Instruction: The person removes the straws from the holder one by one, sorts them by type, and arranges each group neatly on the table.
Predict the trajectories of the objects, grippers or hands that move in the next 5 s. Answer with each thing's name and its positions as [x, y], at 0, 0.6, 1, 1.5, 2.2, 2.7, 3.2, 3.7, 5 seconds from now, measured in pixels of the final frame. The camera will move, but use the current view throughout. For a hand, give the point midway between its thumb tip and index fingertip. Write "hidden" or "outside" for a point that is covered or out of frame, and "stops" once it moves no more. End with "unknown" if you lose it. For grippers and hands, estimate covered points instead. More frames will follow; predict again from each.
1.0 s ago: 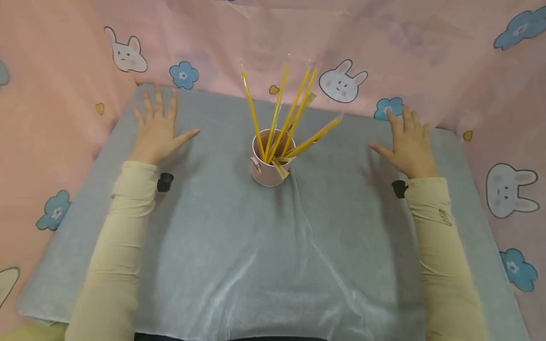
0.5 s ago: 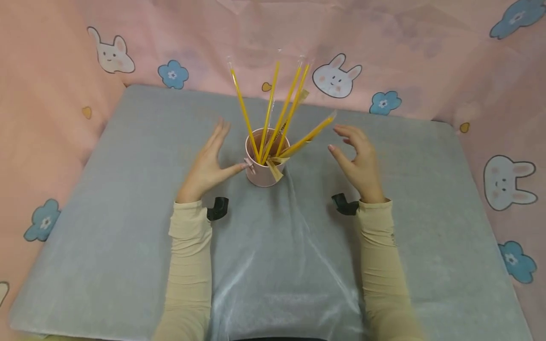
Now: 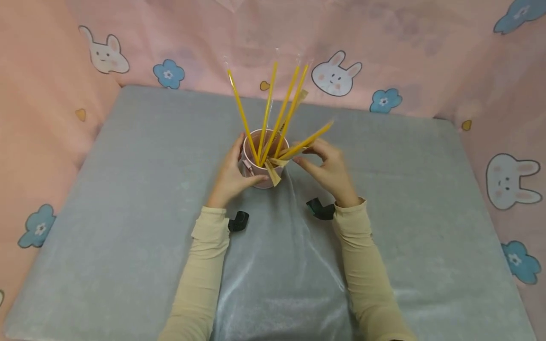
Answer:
brown paper-wrapped straw: [292, 152] [288, 143] [297, 140] [312, 133] [364, 124] [364, 123] [349, 113] [318, 142] [290, 183]
right hand: [302, 153] [293, 148] [302, 140] [317, 132] [362, 123] [364, 125] [349, 118] [324, 136] [294, 168]

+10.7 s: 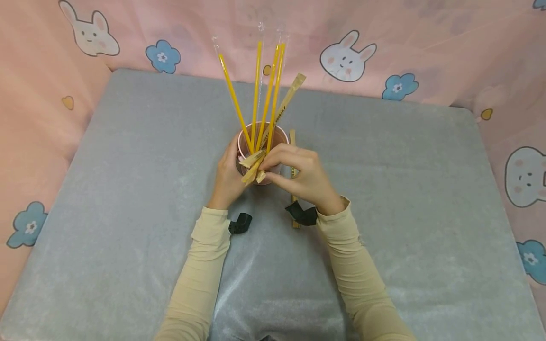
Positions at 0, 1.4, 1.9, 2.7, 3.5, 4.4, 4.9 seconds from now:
brown paper-wrapped straw: [263, 173] [301, 149] [312, 144] [334, 138] [360, 133] [370, 138] [339, 155]
right hand: [269, 174] [323, 142] [341, 133] [367, 128] [403, 121] [406, 114] [362, 120]

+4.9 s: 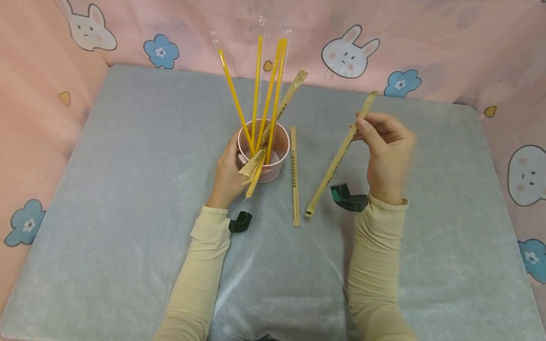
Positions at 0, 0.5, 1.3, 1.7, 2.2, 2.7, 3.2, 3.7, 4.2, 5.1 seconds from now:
brown paper-wrapped straw: [341, 153] [319, 162] [309, 169] [307, 170] [305, 174] [305, 175] [304, 176] stops
right hand: [365, 118] [330, 128] [319, 135] [316, 138] [314, 142] [312, 145] [311, 147] stops

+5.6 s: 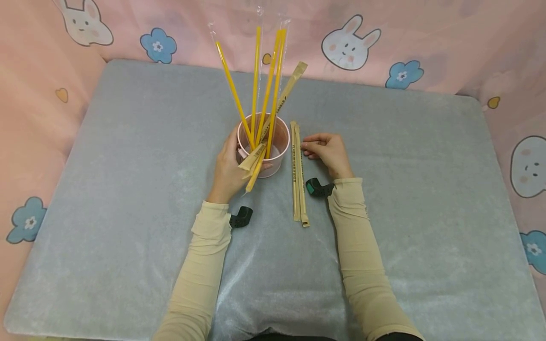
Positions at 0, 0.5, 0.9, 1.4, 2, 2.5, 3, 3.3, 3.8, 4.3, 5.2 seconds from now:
brown paper-wrapped straw: [253, 158] [253, 158] [253, 158] [253, 158] [250, 156] [246, 150] [238, 139] [238, 136] [248, 128] [270, 116] [354, 94]
right hand: [310, 143] [317, 135] [318, 128] [288, 143] [268, 153] [262, 149] [254, 143] [254, 141] [266, 139] [276, 128] [340, 109]

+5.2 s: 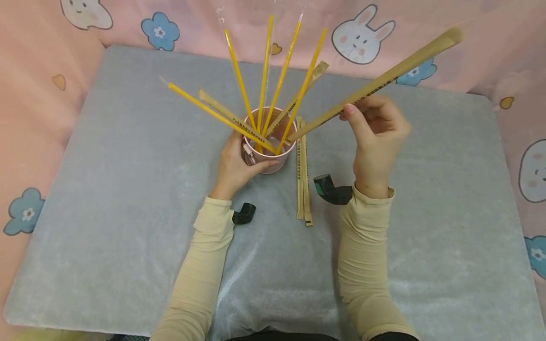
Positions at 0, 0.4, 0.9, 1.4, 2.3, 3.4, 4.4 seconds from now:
brown paper-wrapped straw: [369, 90] [382, 90] [379, 89] [358, 100] [318, 148] [315, 159] [312, 170]
right hand: [355, 107] [367, 106] [370, 107] [356, 116] [326, 149] [323, 155] [321, 164]

